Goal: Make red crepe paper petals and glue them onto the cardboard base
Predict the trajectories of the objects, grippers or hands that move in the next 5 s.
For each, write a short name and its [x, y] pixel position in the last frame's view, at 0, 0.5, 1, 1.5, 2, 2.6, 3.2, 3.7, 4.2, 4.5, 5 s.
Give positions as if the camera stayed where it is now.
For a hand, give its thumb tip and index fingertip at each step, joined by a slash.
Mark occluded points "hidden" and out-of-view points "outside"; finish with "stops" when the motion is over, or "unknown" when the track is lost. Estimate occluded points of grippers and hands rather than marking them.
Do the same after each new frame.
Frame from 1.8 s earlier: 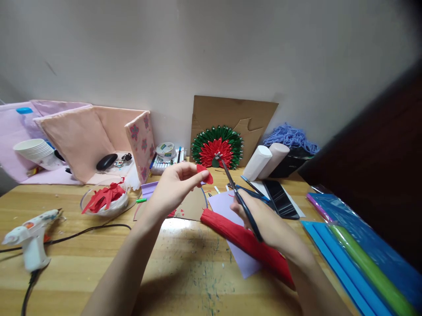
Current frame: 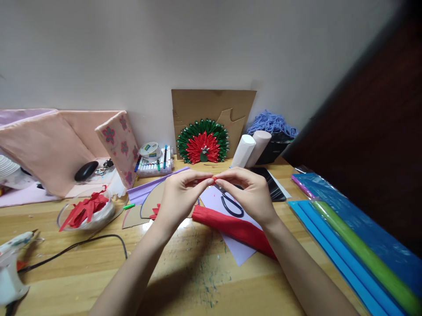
left hand: [215, 180]/[214, 178] [215, 183]/[218, 181] [217, 184]/[219, 182] [219, 186]/[219, 183] [217, 186]/[220, 183] [218, 185]/[221, 185] [219, 186]/[223, 182] [216, 187]/[225, 181] [219, 187]/[224, 180] [220, 185]/[220, 179] [211, 170]/[211, 170]
right hand: [217, 182]/[215, 179] [218, 183]/[217, 180] [220, 182]/[219, 181] [222, 184]/[221, 181] [222, 180]/[221, 180] [224, 183]/[222, 181] [221, 185]/[224, 180] [221, 184]/[224, 179] [225, 186]/[226, 182] [223, 187]/[229, 184] [219, 183]/[229, 186]

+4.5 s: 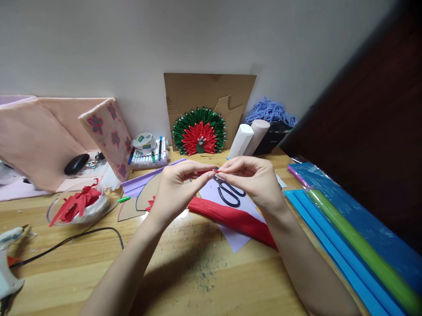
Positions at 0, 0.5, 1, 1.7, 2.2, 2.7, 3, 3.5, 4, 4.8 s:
red crepe paper petal: [215, 171] [206, 165] [204, 163] [203, 163] [204, 165] [202, 167] [203, 167] [205, 165] [206, 165] [207, 172]
left hand: [216, 175]/[216, 169] [207, 160]/[206, 161] [212, 168]/[205, 164] [210, 169]/[200, 159] [213, 172]/[211, 175] [212, 173]/[212, 178] [209, 173]/[214, 175] [212, 171]/[210, 175] [212, 166]/[212, 166] [211, 167]/[209, 169]
right hand: [219, 177]/[225, 174] [215, 173]/[225, 177] [214, 171]/[228, 174] [213, 172]/[223, 175] [216, 171]/[227, 173] [217, 174]/[218, 176] [219, 174]/[218, 177] [214, 174]/[225, 174] [217, 172]/[230, 172] [218, 183]/[212, 182]

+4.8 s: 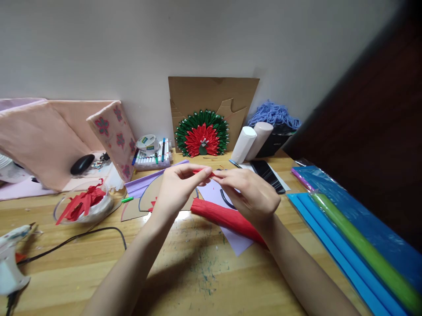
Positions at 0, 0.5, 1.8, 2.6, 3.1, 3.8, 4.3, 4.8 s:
red crepe paper petal: [210, 174] [210, 176] [197, 172] [204, 168] [203, 170] [149, 212] [84, 253] [1, 310]
left hand: [214, 169]/[212, 171] [216, 171]/[213, 171] [212, 173]/[209, 181] [204, 160]/[207, 172] [200, 160]/[200, 173] [156, 211]/[160, 210] [88, 248]/[101, 244] [3, 304]/[25, 295]
right hand: [221, 185]/[216, 184] [223, 188]/[217, 187] [214, 187]/[214, 192] [216, 175]/[231, 177] [214, 175]/[229, 178] [163, 212]/[179, 203] [112, 247]/[103, 259] [45, 290]/[43, 285]

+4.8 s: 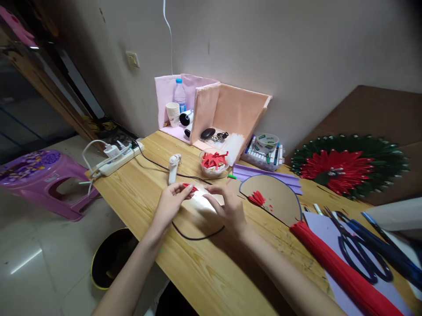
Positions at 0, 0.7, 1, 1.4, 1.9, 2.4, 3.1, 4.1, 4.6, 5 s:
red crepe paper petal: [190, 188] [144, 176] [212, 176] [256, 190] [248, 189] [247, 189] [248, 190] [228, 173] [167, 164] [240, 169]
white hot glue gun: [174, 165] [194, 170] [315, 215] [306, 211] [300, 211] [300, 210] [300, 210] [299, 202] [166, 160] [164, 163]
left hand: [195, 186]/[194, 189] [149, 175]/[146, 175] [219, 177]/[212, 176] [267, 191]/[257, 193] [255, 187]/[246, 190] [253, 187]/[246, 191] [254, 187]/[244, 191] [232, 169]/[226, 173] [168, 160]/[171, 163] [243, 164]/[243, 170]
right hand: [207, 194]/[207, 191] [188, 181]/[186, 179] [302, 223]/[290, 230] [301, 220]/[292, 224] [299, 220]/[293, 227] [298, 219]/[301, 233] [298, 219]/[302, 232] [287, 210]/[281, 224] [156, 175]/[160, 169] unknown

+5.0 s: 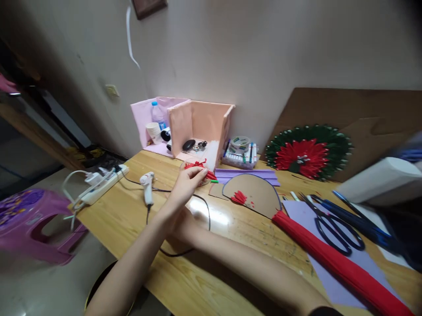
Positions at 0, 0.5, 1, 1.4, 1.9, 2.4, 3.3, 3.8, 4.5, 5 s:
red crepe paper petal: [208, 175] [249, 189] [246, 190] [246, 191] stops
left hand: [209, 170]/[212, 176] [254, 185]/[250, 188] [251, 186]/[247, 189] [250, 186]/[248, 189] [249, 187]/[248, 189] [247, 187]/[246, 189] stops

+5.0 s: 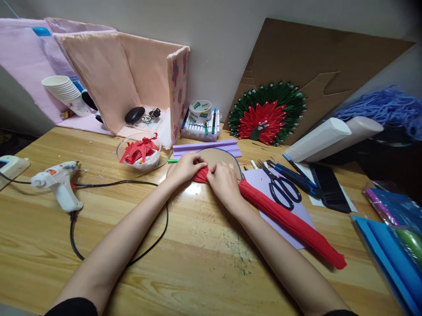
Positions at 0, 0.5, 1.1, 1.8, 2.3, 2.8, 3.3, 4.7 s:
right hand: [212, 171]/[211, 174] [212, 171]/[210, 173] [211, 171]/[210, 172] [212, 172]/[210, 175] [214, 170]/[213, 173] [212, 174]/[211, 178] [213, 174]/[210, 175] [217, 179]/[208, 174]

